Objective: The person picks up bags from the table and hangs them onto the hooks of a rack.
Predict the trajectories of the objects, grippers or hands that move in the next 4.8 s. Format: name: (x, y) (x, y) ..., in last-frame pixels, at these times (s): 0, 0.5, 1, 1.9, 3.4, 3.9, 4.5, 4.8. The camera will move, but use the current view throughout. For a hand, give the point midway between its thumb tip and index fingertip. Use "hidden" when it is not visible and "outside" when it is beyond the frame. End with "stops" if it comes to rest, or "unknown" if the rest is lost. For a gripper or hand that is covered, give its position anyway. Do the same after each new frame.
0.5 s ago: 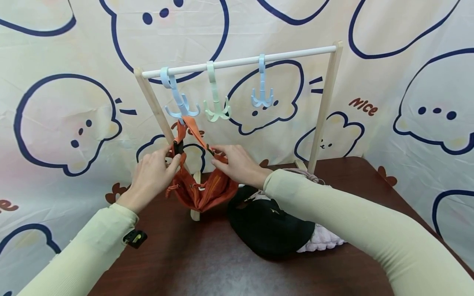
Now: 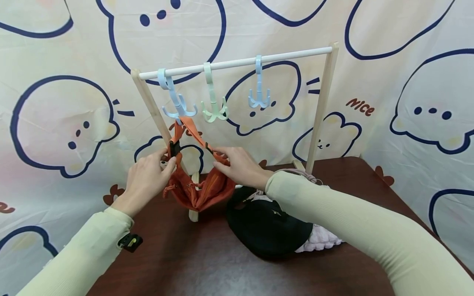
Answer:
orange sling bag: (201, 192) (200, 190) (199, 190) (205, 183) stops
left hand: (168, 153) (166, 158) (164, 165) (175, 170) (207, 184) (217, 189) (228, 198) (230, 200)
right hand: (207, 156) (212, 157) (217, 166) (236, 175) (258, 187) (265, 189) (274, 189) (277, 190)

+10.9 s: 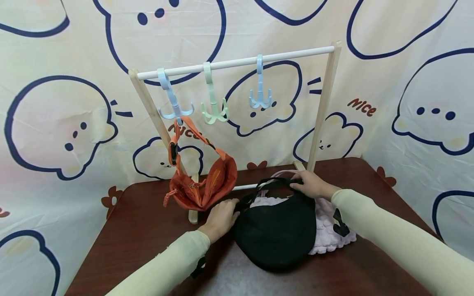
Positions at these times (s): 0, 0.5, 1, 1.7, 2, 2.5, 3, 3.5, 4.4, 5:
black shoulder bag: (275, 234) (274, 238) (273, 241) (273, 248) (272, 251) (272, 255) (272, 256) (271, 258) (269, 261) (266, 261)
left hand: (235, 207) (234, 204) (232, 206) (230, 208) (229, 209) (229, 212) (226, 216) (224, 217) (220, 218) (217, 216)
right hand: (285, 184) (285, 185) (286, 188) (285, 191) (286, 193) (288, 200) (290, 201) (290, 208) stops

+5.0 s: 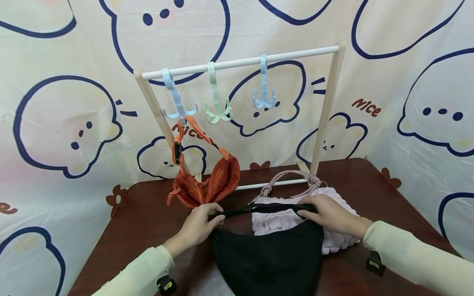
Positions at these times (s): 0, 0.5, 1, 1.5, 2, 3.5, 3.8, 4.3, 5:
black shoulder bag: (269, 261) (266, 260) (266, 261) (265, 261) (264, 261) (260, 261) (258, 261) (256, 259) (252, 256)
left hand: (220, 215) (217, 210) (218, 209) (218, 209) (217, 208) (213, 205) (211, 204) (208, 202) (202, 195)
right hand: (292, 212) (290, 208) (290, 208) (289, 207) (288, 206) (284, 205) (283, 204) (282, 203) (280, 201)

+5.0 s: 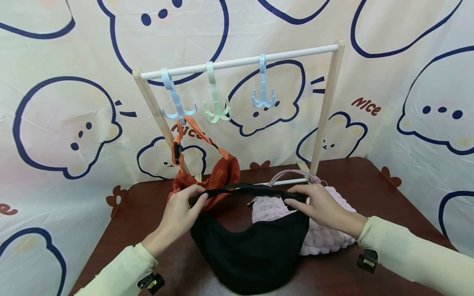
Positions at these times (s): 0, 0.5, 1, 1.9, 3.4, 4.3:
black shoulder bag: (252, 256) (249, 248) (248, 243) (248, 236) (249, 221) (247, 214)
left hand: (202, 195) (201, 189) (201, 186) (200, 181) (201, 172) (205, 165)
right hand: (280, 201) (279, 193) (279, 190) (277, 181) (276, 160) (271, 149)

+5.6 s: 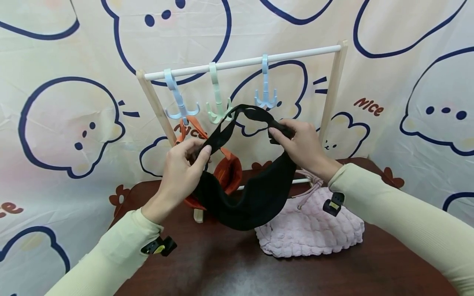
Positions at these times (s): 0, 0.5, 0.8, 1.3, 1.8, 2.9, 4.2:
left hand: (206, 150) (206, 143) (206, 140) (208, 136) (207, 136) (209, 141) (211, 148)
right hand: (267, 129) (261, 124) (258, 124) (255, 125) (253, 125) (253, 132) (252, 137)

